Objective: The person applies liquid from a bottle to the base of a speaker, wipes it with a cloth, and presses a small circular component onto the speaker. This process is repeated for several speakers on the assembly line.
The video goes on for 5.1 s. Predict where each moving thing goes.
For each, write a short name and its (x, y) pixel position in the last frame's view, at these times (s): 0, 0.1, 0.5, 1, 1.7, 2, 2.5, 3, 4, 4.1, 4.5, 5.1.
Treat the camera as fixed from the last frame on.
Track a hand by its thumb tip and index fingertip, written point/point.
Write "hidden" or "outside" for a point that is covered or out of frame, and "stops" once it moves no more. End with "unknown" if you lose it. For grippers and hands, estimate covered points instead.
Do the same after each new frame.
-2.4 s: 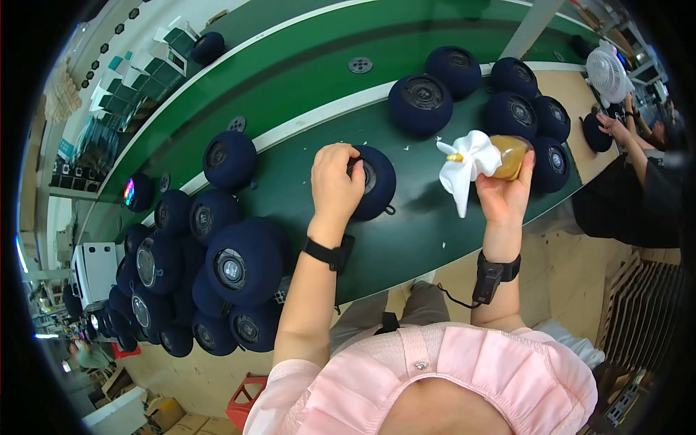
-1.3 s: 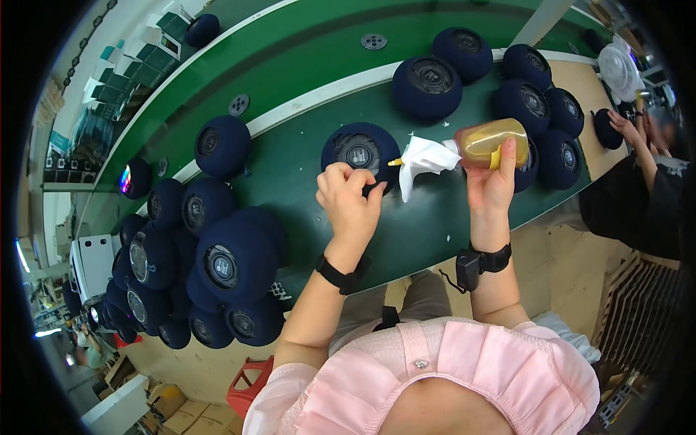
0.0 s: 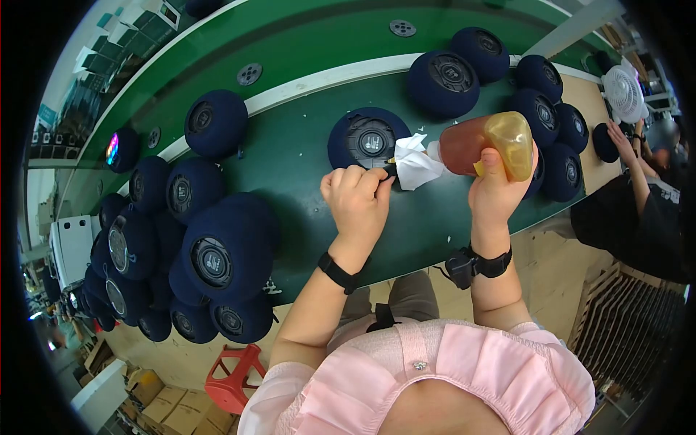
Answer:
amber glue bottle with white cloth: (470, 148) (470, 148) (470, 148) (471, 142) (484, 131) (497, 119) (481, 121) (447, 119) (517, 146) (520, 151) (507, 150) (478, 127)
round navy fabric speaker: (370, 145) (370, 145) (370, 144) (368, 142) (378, 148) (380, 160) (390, 166) (390, 169) (397, 170) (397, 171) (403, 175) (403, 176)
left hand: (388, 179)/(382, 178) (389, 179)/(386, 177) (388, 179)/(387, 176) (387, 177)/(384, 172) (367, 156)/(346, 154) (353, 158)/(340, 152) (353, 148)/(352, 152) (356, 149)/(354, 151) (399, 138)/(404, 132) (396, 139)/(403, 135) (392, 134)/(395, 125) (385, 135)/(374, 123)
right hand: (481, 155)/(516, 127) (486, 154)/(517, 127) (484, 152)/(520, 125) (477, 140)/(517, 122) (530, 127)/(520, 109) (547, 115)/(529, 97) (513, 112)/(512, 98) (460, 113)/(488, 94) (556, 142)/(535, 126) (563, 151)/(540, 134) (547, 148)/(530, 134) (498, 118)/(515, 110)

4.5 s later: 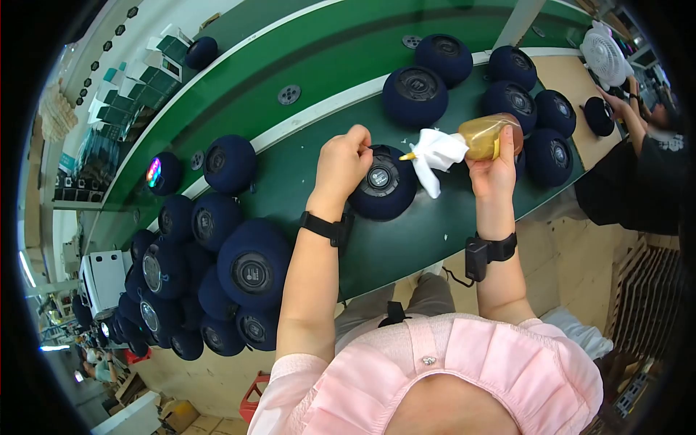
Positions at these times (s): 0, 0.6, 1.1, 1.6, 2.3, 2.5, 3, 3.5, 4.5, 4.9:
amber glue bottle with white cloth: (473, 141) (436, 127) (442, 129) (472, 146) (529, 180) (519, 173) (503, 182) (493, 185) (438, 179) (400, 184)
round navy fabric speaker: (382, 183) (384, 183) (387, 181) (387, 180) (424, 169) stops
round navy fabric speaker: (257, 263) (257, 263) (257, 263) (257, 263) (257, 263) (303, 232) (326, 260) (367, 220) (369, 231) (368, 232)
left hand: (367, 150)/(367, 141) (363, 152)/(351, 143) (365, 154)/(353, 144) (375, 155)/(363, 147) (384, 156)/(370, 137) (295, 198)/(268, 188) (350, 252)/(296, 224) (328, 243)/(316, 231) (333, 226)/(330, 224) (330, 227)/(329, 222)
right hand: (509, 129)/(493, 121) (447, 114)/(468, 103) (456, 117)/(480, 105) (508, 133)/(487, 127) (554, 173)/(535, 159) (546, 163)/(526, 151) (533, 163)/(505, 155) (531, 170)/(512, 158) (476, 162)/(460, 149) (412, 175)/(426, 147)

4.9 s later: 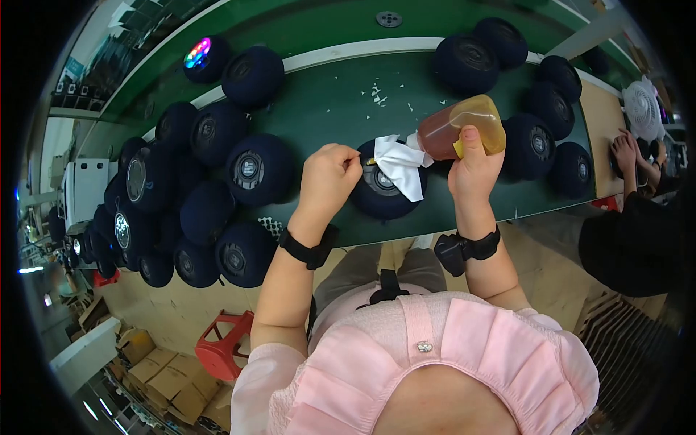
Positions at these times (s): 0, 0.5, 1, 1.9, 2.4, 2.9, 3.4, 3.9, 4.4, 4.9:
amber glue bottle with white cloth: (446, 135) (445, 149) (467, 145) (475, 146) (433, 130) (450, 135) (517, 156) (486, 154) (452, 130) (453, 134)
round navy fabric speaker: (387, 179) (389, 179) (388, 172) (374, 170) (375, 169) (377, 168) (367, 157) (360, 160) (364, 172) (363, 173)
left hand: (355, 160)/(355, 155) (357, 160)/(357, 156) (369, 141)/(369, 136) (344, 160)/(340, 141) (335, 157)/(326, 145) (340, 151)/(334, 138) (350, 146)/(327, 146) (328, 158)/(320, 146) (323, 154)/(316, 140) (341, 156)/(347, 138)
right hand: (465, 127)/(479, 109) (454, 157)/(490, 126) (510, 136)/(492, 122) (515, 145)/(504, 125) (449, 124)/(469, 109) (482, 132)/(484, 114) (552, 151)/(518, 126) (536, 154)/(503, 125) (488, 124)/(478, 107) (496, 123)/(476, 110)

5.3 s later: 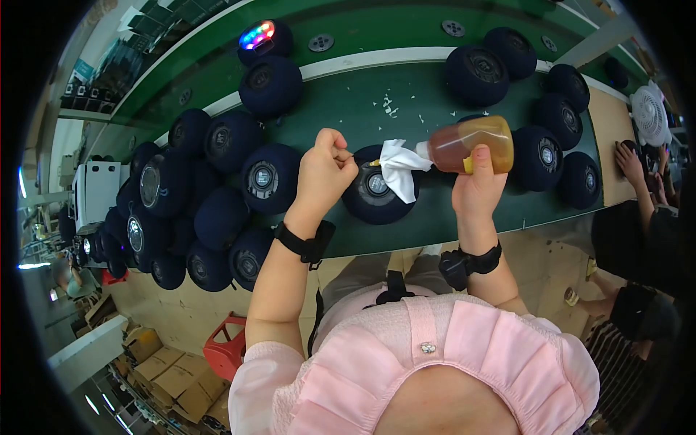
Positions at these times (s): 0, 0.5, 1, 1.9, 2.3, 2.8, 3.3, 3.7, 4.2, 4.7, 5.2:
amber glue bottle with white cloth: (455, 149) (439, 149) (457, 154) (528, 173) (514, 193) (458, 180) (441, 203) (454, 204) (493, 185) (548, 206) (562, 224)
round navy fabric speaker: (380, 185) (380, 185) (380, 184) (383, 185) (385, 184) (386, 176) (386, 177) (390, 179) (392, 180) (413, 154) (427, 98)
round navy speaker with LED panel: (264, 41) (264, 41) (264, 41) (264, 41) (264, 41) (264, 41) (264, 41) (264, 41) (264, 41) (264, 41) (326, 15)
left hand: (348, 158)/(341, 147) (349, 159)/(341, 148) (349, 158)/(339, 150) (369, 201)/(351, 204) (358, 196)/(347, 184) (355, 199)/(344, 192) (355, 198)/(344, 190) (359, 197)/(347, 189) (370, 198)/(351, 189) (407, 181)/(382, 138) (341, 35)/(326, 50)
right hand: (482, 146)/(486, 128) (451, 151)/(480, 126) (486, 152)/(488, 132) (548, 168)/(525, 150) (546, 183)/(513, 165) (485, 181)/(492, 157) (445, 224)/(488, 173) (459, 229)/(498, 180) (536, 183)/(511, 162) (573, 210)/(555, 188) (583, 232)/(569, 209)

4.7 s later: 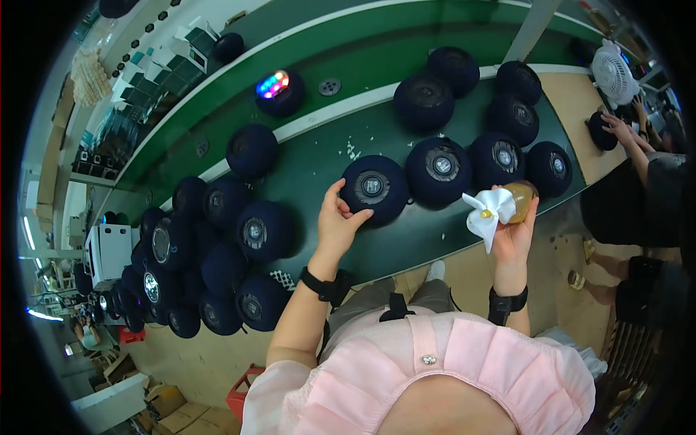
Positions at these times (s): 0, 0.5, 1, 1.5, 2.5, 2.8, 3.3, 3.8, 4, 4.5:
amber glue bottle with white cloth: (509, 204) (531, 217) (526, 224) (521, 222) (494, 199) (488, 197) (491, 201) (474, 201) (472, 204) (470, 216)
round navy fabric speaker: (374, 190) (378, 138) stops
round navy speaker with LED panel: (280, 92) (281, 88) (294, 83) (303, 96) (405, 235) stops
left hand: (370, 214)/(343, 182) (298, 98)/(291, 113) (292, 81)/(286, 94) (303, 91)/(280, 103) (406, 260)/(379, 233) (397, 215)/(396, 200) (395, 207)/(401, 201) (390, 203)/(384, 192) stops
right hand: (536, 200)/(512, 185) (556, 218)/(535, 200) (553, 222)/(536, 207) (549, 218)/(535, 203) (526, 193)/(511, 180) (520, 189)/(501, 176) (521, 197)/(508, 183) (496, 198)/(498, 184) (487, 204)/(506, 187) (475, 227)/(511, 200)

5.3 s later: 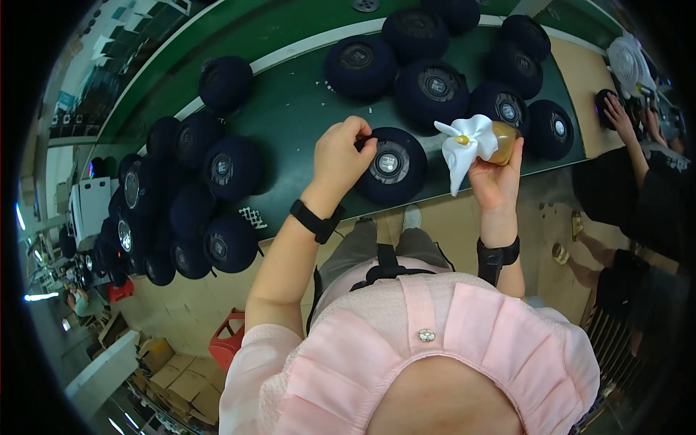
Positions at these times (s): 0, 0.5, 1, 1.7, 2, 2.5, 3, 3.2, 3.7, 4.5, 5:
amber glue bottle with white cloth: (487, 141) (494, 130) (592, 130) (432, 137) (422, 144) (429, 165) (430, 172) (429, 172) (442, 139) (471, 130) (420, 124)
round navy speaker with LED panel: (388, 166) (392, 172) (391, 177) (382, 177) (381, 177) (378, 180) (379, 180) (379, 179) (378, 179) (363, 178) (363, 181)
left hand: (372, 139)/(364, 132) (368, 174)/(352, 168) (351, 172)/(345, 159) (341, 172)/(329, 165) (342, 173)/(330, 165) (340, 172)/(328, 165) (342, 172)/(329, 165) (341, 171)/(329, 164) (340, 163)/(327, 154) (329, 184)/(317, 169) (320, 180)/(304, 168)
right hand: (522, 141)/(496, 126) (531, 128)/(500, 114) (596, 130)/(583, 106) (453, 131)/(459, 107) (431, 148)/(457, 110) (434, 180)/(471, 130) (435, 192)/(474, 139) (440, 186)/(470, 137) (482, 127)/(460, 117) (513, 125)/(494, 106) (449, 114)/(441, 96)

